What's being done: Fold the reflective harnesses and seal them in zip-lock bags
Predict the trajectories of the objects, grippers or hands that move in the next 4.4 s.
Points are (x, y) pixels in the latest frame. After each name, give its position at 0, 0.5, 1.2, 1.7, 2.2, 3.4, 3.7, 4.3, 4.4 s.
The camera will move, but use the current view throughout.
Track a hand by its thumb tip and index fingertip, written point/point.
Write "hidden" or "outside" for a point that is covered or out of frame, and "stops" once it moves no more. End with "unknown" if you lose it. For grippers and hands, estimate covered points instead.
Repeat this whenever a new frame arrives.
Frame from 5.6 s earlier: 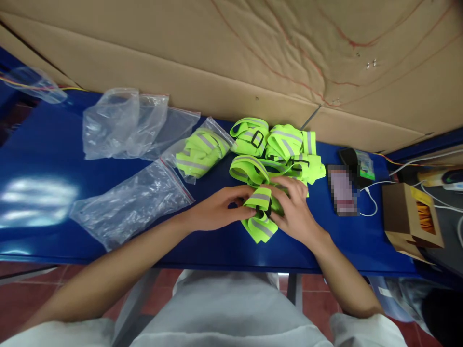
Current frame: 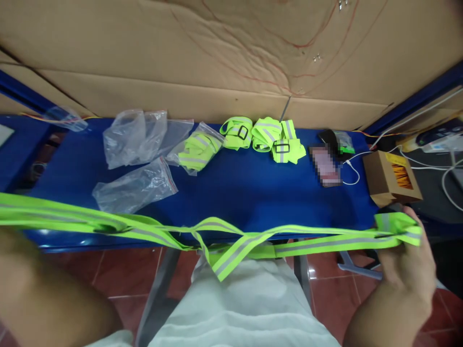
neon yellow reflective harness: (231, 241) (276, 234) (269, 229) (259, 228) (257, 228) (248, 217) (247, 215) (251, 220) (248, 216)
right hand: (401, 231)/(405, 209) (298, 227)/(293, 210) (290, 225)/(284, 212) (278, 229)/(269, 204) (272, 211)/(264, 204) (265, 219)/(265, 222) (258, 216)/(264, 204) (268, 218)/(282, 198) (256, 224)/(260, 208)

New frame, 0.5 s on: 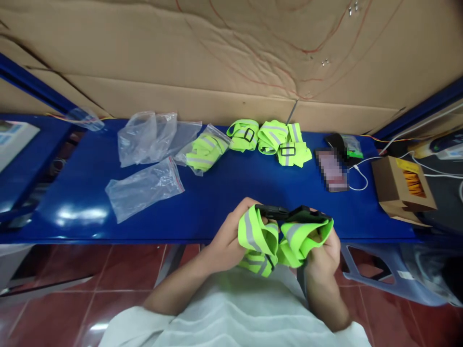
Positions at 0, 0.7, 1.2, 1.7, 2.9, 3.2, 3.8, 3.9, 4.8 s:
neon yellow reflective harness: (279, 237) (272, 232) (262, 230) (260, 230) (252, 219) (250, 217) (254, 221) (251, 217) (251, 222)
left hand: (267, 225)/(263, 220) (256, 224)/(269, 206) (254, 223)/(266, 201) (249, 223)/(260, 203) (239, 201)/(235, 197) (246, 199)/(241, 199) (254, 206)/(249, 201) (254, 206)/(248, 199) (253, 219)/(248, 209)
right hand: (302, 231)/(297, 213) (293, 228)/(288, 215) (281, 232)/(273, 206) (275, 214)/(268, 206) (268, 221)/(268, 224) (261, 218)/(267, 206) (271, 221)/(286, 201) (259, 226)/(263, 210) (257, 233)/(254, 224)

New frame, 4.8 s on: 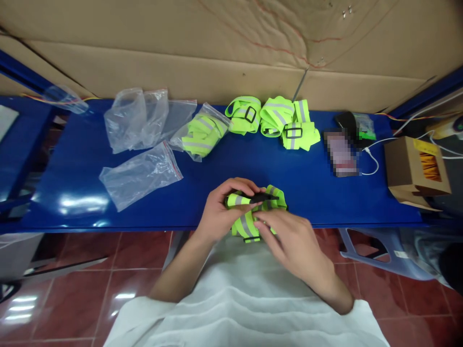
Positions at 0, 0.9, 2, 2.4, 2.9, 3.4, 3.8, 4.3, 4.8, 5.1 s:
neon yellow reflective harness: (255, 210) (256, 205) (260, 208) (263, 207) (264, 211) (262, 210) (267, 208) (270, 205) (269, 231) (265, 224)
left hand: (257, 206)/(252, 197) (243, 207)/(242, 213) (259, 209)/(261, 202) (266, 215)/(265, 203) (270, 213)/(276, 213) (275, 223)/(272, 200) (279, 223)/(280, 205) (294, 229)/(292, 217) (275, 276)/(277, 280) (274, 260)/(282, 257)
right hand: (261, 220)/(258, 211) (283, 211)/(279, 212) (272, 207)/(281, 196) (272, 202)/(272, 212) (269, 224)/(272, 177) (261, 198)/(251, 186) (264, 194)/(255, 187) (266, 194)/(272, 200) (260, 207)/(254, 201) (266, 224)/(256, 183)

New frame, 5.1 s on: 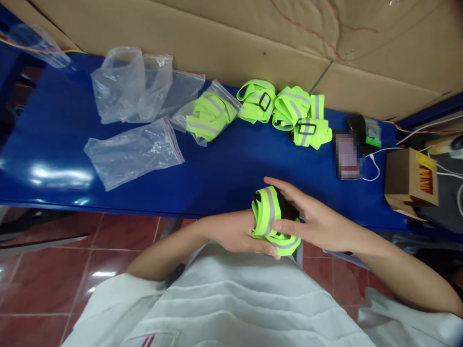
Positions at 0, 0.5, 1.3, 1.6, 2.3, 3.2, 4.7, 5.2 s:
neon yellow reflective harness: (275, 221) (282, 207) (282, 209) (290, 204) (272, 198) (272, 198) (277, 205) (281, 200)
left hand: (282, 257)/(288, 255) (293, 249)/(295, 198) (288, 221)/(278, 211) (284, 223)/(283, 209) (263, 191)/(257, 202) (269, 214)/(272, 205) (284, 211)/(285, 209) (292, 233)/(298, 211)
right hand: (277, 221)/(268, 177) (310, 205)/(289, 172) (291, 217)/(292, 160) (311, 220)/(295, 179) (288, 208)/(281, 181) (282, 195)/(282, 188) (278, 208)/(277, 199) (281, 192)/(281, 190)

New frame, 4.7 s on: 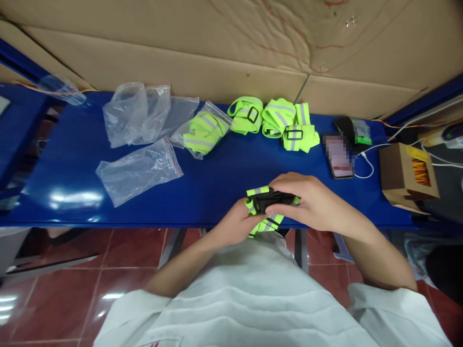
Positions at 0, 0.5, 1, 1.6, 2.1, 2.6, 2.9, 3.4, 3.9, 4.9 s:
neon yellow reflective harness: (268, 207) (270, 202) (256, 197) (257, 193) (258, 186) (247, 183) (252, 179) (256, 184) (251, 184) (257, 178)
left hand: (275, 213)/(277, 211) (281, 233)/(289, 212) (274, 191)/(270, 174) (273, 198)/(267, 180) (274, 182)/(277, 182) (262, 163)/(267, 168) (267, 175)/(271, 173) (265, 174)/(271, 174) (264, 177)/(271, 178) (264, 176)/(262, 170)
right hand: (266, 210)/(267, 202) (267, 195)/(267, 193) (267, 192)/(247, 177) (261, 190)/(260, 172) (266, 162)/(260, 159) (258, 176)/(252, 167) (263, 168)/(259, 152) (261, 167)/(260, 154) (264, 172)/(254, 159) (258, 168)/(265, 151)

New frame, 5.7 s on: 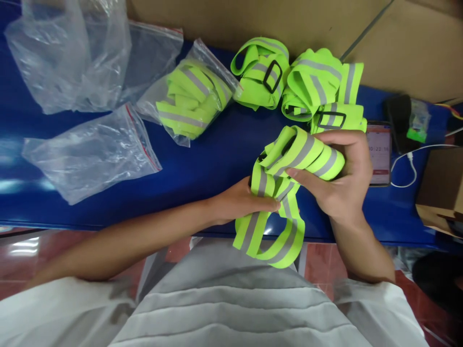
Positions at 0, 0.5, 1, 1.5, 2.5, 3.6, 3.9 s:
neon yellow reflective harness: (286, 183) (300, 179) (336, 145) (300, 153) (292, 151) stops
left hand: (289, 209)/(289, 196) (288, 228)/(293, 220) (272, 197)/(278, 157) (239, 195)/(258, 191) (210, 194)/(217, 202) (234, 194)/(246, 182) (228, 193)/(276, 183)
right hand: (288, 169)/(312, 142) (297, 163)/(326, 136) (343, 137)/(387, 108) (305, 139)/(326, 120) (300, 145)/(317, 126) (298, 147)/(313, 128) (300, 147)/(314, 127)

